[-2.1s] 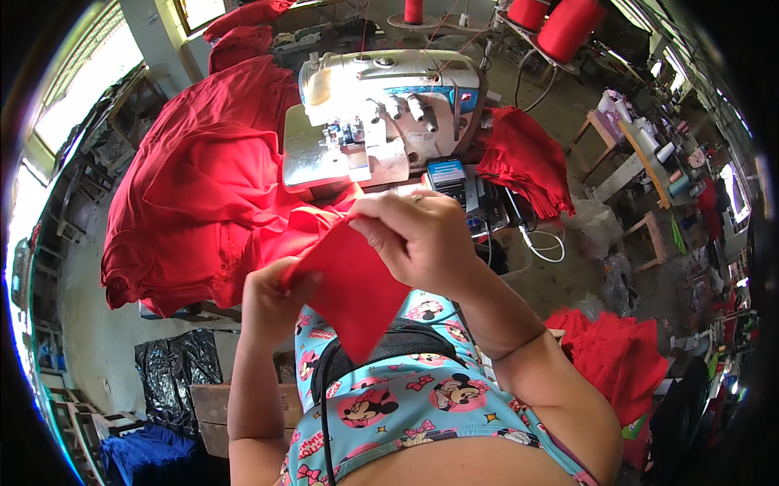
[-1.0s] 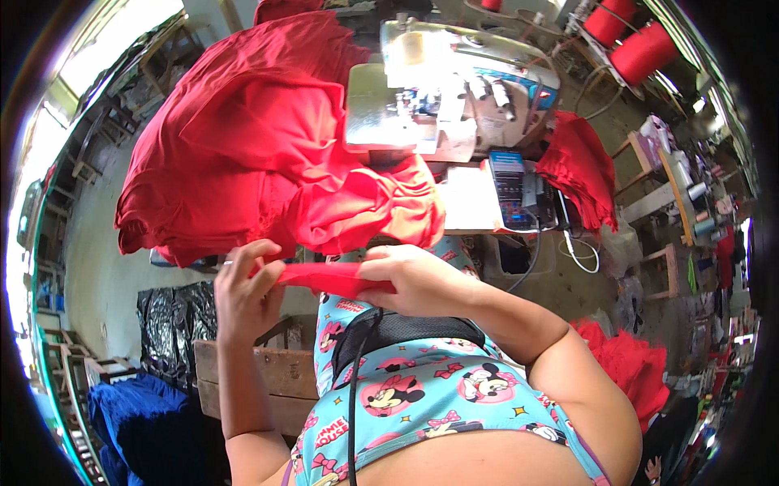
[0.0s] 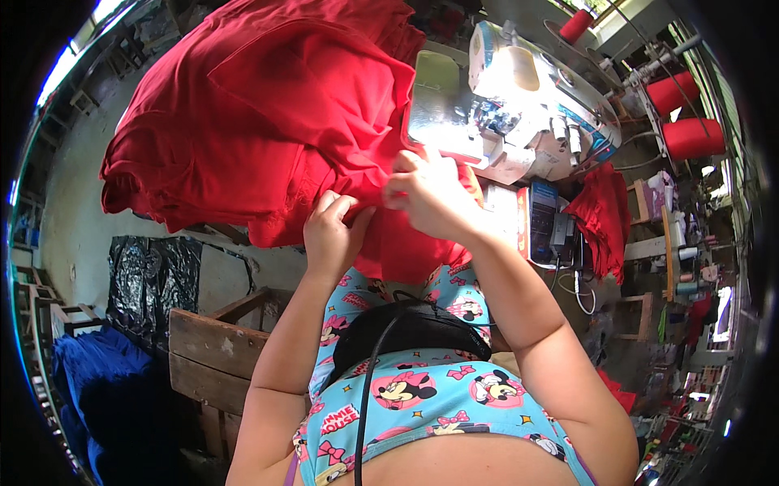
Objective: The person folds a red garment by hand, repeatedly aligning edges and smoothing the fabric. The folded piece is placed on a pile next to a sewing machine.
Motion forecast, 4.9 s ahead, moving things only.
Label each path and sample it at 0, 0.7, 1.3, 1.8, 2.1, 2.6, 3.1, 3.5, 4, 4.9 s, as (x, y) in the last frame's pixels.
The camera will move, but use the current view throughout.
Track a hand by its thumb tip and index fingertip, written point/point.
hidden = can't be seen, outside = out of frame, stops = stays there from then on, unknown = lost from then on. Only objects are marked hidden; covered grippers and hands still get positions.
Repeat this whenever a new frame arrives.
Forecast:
small red fabric sleeve piece: (399, 245) (409, 247) (402, 243) (385, 249) (367, 255) (386, 252) (382, 249) (360, 236) (404, 185) (412, 168)
red T-shirt: (347, 134) (345, 132) (344, 124) (352, 129) (367, 127) (349, 116) (345, 114) (338, 100) (347, 97) (350, 100)
left hand: (373, 211)/(357, 208) (374, 208)/(359, 209) (371, 208)/(354, 210) (353, 197)/(348, 189) (302, 226)/(308, 220) (345, 222)/(332, 223) (331, 211)/(321, 227) (300, 175)/(310, 179) (440, 121)/(428, 118) (441, 116)/(432, 100)
right hand: (400, 204)/(398, 196) (382, 204)/(398, 185) (384, 203)/(397, 194) (372, 207)/(377, 193) (351, 215)/(348, 203) (360, 204)/(350, 189) (361, 201)/(357, 187) (350, 174)/(353, 161) (447, 147)/(451, 149) (464, 145)/(465, 149)

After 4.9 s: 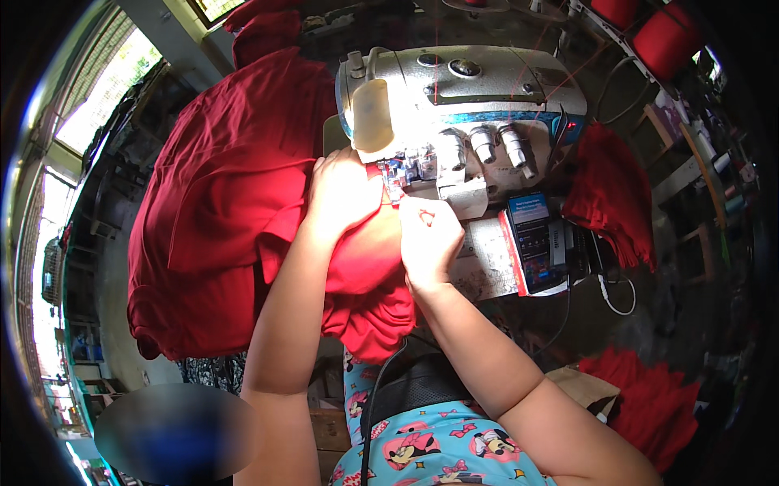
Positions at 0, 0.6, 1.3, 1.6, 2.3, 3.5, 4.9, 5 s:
small red fabric sleeve piece: (365, 249) (381, 233) (361, 234) (357, 249) (381, 252) hidden hidden hidden
red T-shirt: (268, 225) (271, 224) (319, 276) (316, 283) (338, 286) (320, 251) stops
left hand: (375, 178)/(361, 164) (371, 188)/(353, 160) (345, 184)/(346, 159) (356, 195)/(359, 180) (364, 211)/(372, 200) (421, 263)/(413, 248) (333, 177)/(334, 175) (326, 175)/(329, 172)
right hand: (406, 202)/(410, 205) (440, 216)/(441, 216) (397, 250)/(394, 240) (393, 256)/(385, 246) (422, 240)/(415, 227) (398, 172)/(389, 165) (401, 219)/(389, 188) (384, 211)/(377, 186)

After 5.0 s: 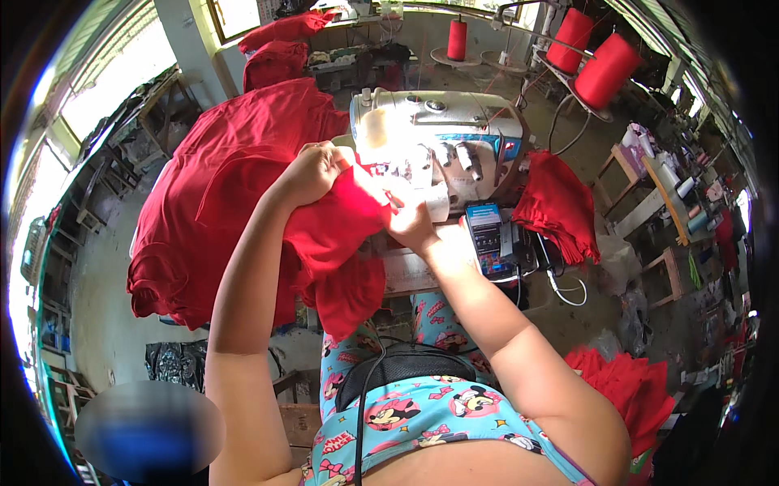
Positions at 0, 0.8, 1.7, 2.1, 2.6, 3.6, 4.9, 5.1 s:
red T-shirt: (326, 227) (334, 234) (333, 192) (334, 255) (334, 252) (340, 251) (321, 201) (325, 263)
left hand: (339, 168)/(341, 166) (315, 171)/(325, 163) (353, 265)/(341, 263) (375, 247)/(363, 230) (370, 248)/(359, 229) (365, 222)/(350, 201) (358, 270)/(336, 268) (350, 229)/(324, 225)
right hand: (376, 202)/(373, 183) (355, 210)/(354, 192) (372, 176)/(363, 160) (345, 209)/(339, 195) (409, 224)/(400, 209) (406, 225)/(413, 223) (390, 236)/(384, 226) (393, 201)/(384, 189)

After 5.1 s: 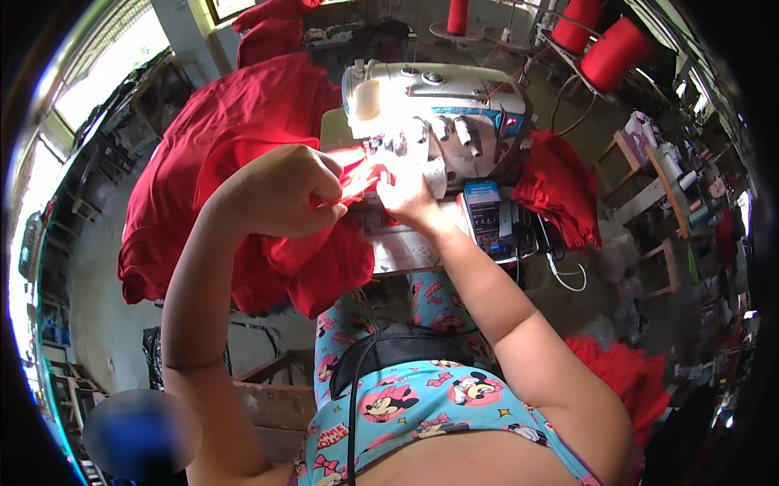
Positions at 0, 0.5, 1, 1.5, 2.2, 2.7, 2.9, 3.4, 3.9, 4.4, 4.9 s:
red T-shirt: (310, 249) (310, 203) (298, 184) (314, 188) (320, 212) (313, 207) (315, 213) (304, 200) (313, 246) (324, 192) (316, 232)
left hand: (334, 214)/(306, 210) (377, 280)/(365, 276) (365, 202)/(363, 202) (370, 208)/(367, 207) (319, 211)/(313, 208) (289, 169)/(298, 161) (281, 190)/(285, 182) (344, 284)/(340, 282) (320, 244)/(316, 230) (350, 245)/(339, 243) (334, 210)/(309, 212)
right hand: (382, 182)/(373, 170) (387, 258)/(375, 243) (383, 201)/(374, 184) (321, 255)/(322, 241) (376, 260)/(367, 248) (385, 243)/(378, 238) (383, 253)/(379, 246) (318, 265)/(319, 256) (340, 221)/(341, 216) (356, 237)/(353, 228) (375, 192)/(375, 179)

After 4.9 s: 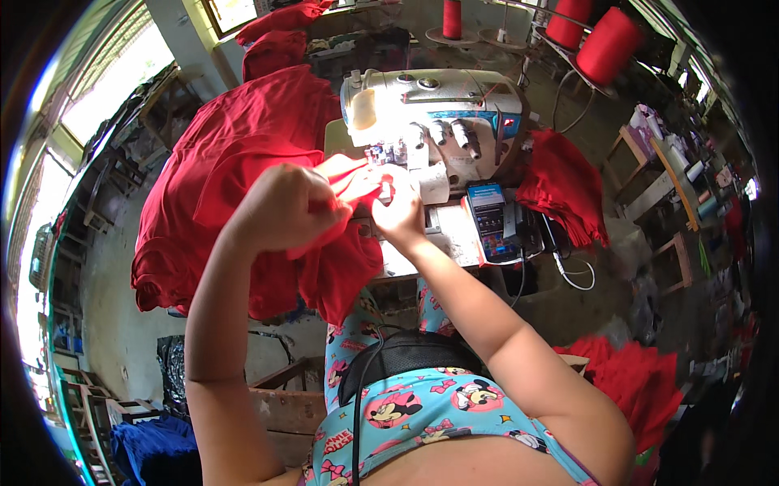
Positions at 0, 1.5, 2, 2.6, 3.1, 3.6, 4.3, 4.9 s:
red T-shirt: (323, 237) (352, 208) (314, 179) (306, 182) (296, 188) (326, 217) (316, 244) (263, 308)
left hand: (337, 215)/(313, 218) (359, 171)/(352, 165) (354, 210)/(354, 185) (355, 208)/(378, 193) (353, 198)/(374, 186) (348, 173)/(361, 163) (398, 201)/(395, 194) (191, 184)/(201, 170)
right hand: (380, 198)/(380, 185) (397, 189)/(387, 175) (374, 188)/(369, 178) (391, 228)/(381, 212) (391, 209)/(383, 200) (352, 221)/(346, 214) (361, 277)/(355, 261) (334, 277)/(327, 266)

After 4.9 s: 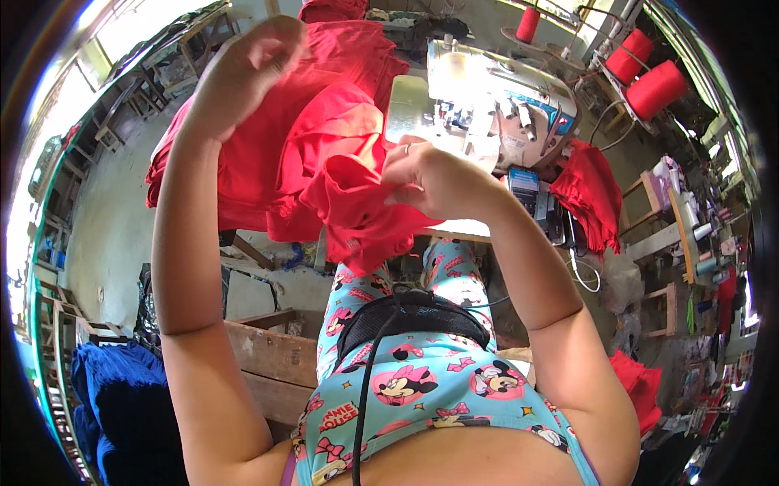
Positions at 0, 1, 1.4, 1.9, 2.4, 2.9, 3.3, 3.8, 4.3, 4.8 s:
red T-shirt: (351, 182) (347, 193) (358, 185) (243, 325) (155, 347) (206, 362) (260, 364) (275, 361) stops
red T-shirt: hidden hidden hidden (199, 249) (199, 249) (199, 249) (199, 249) (199, 249) (255, 130) (263, 139)
left hand: (300, 57)/(309, 53) (307, 109)/(298, 102) (325, 300)/(342, 303) (85, 390)/(81, 357) unknown
right hand: (390, 200)/(387, 188) (404, 209)/(406, 202) (397, 28)/(368, 46) (473, 37)/(444, 22) (53, 236)/(50, 237) (254, 296)/(258, 302) (317, 300)/(321, 306) (294, 298)/(286, 292) (321, 213)/(316, 212) (287, 238)/(285, 230)

